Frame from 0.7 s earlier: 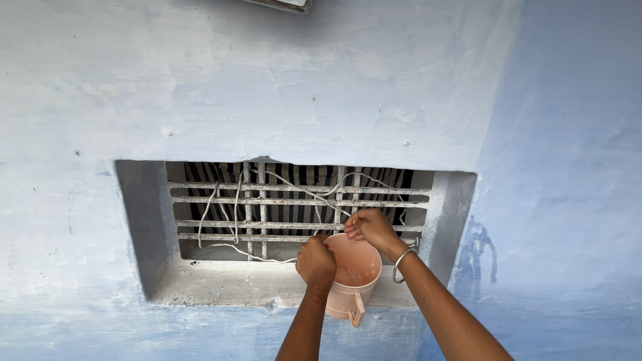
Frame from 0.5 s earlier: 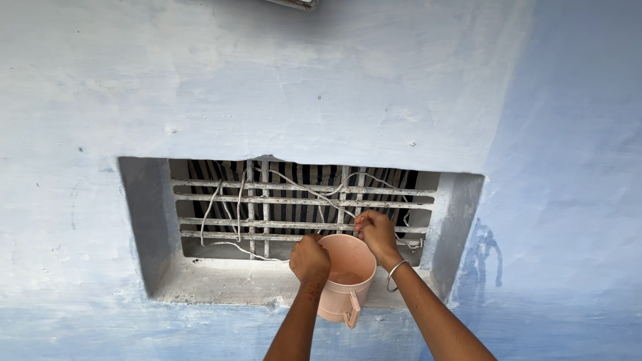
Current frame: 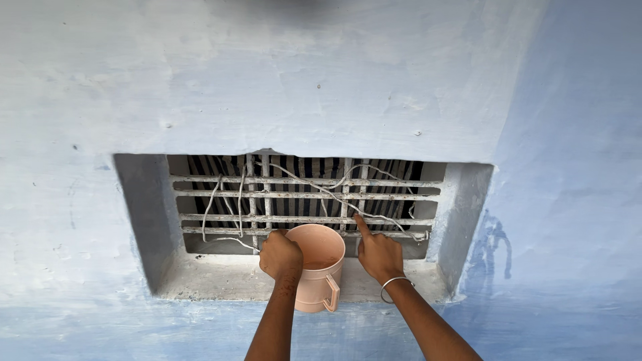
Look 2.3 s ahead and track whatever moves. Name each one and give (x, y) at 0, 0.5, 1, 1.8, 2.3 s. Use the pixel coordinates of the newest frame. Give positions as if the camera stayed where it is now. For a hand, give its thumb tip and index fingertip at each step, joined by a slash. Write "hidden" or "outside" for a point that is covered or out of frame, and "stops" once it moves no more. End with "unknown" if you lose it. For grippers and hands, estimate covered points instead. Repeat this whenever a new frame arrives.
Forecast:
peach plastic mug: (317, 266) (314, 263) (319, 264) (342, 257) (320, 264)
left hand: (288, 244)/(287, 238) (284, 240)/(284, 235) (287, 241)/(286, 236) (317, 237)/(325, 223) (289, 243)/(293, 234)
right hand: (362, 245)/(360, 215) (371, 244)/(371, 214) (368, 242)/(370, 216) (321, 276)/(322, 281) (352, 225)/(346, 229)

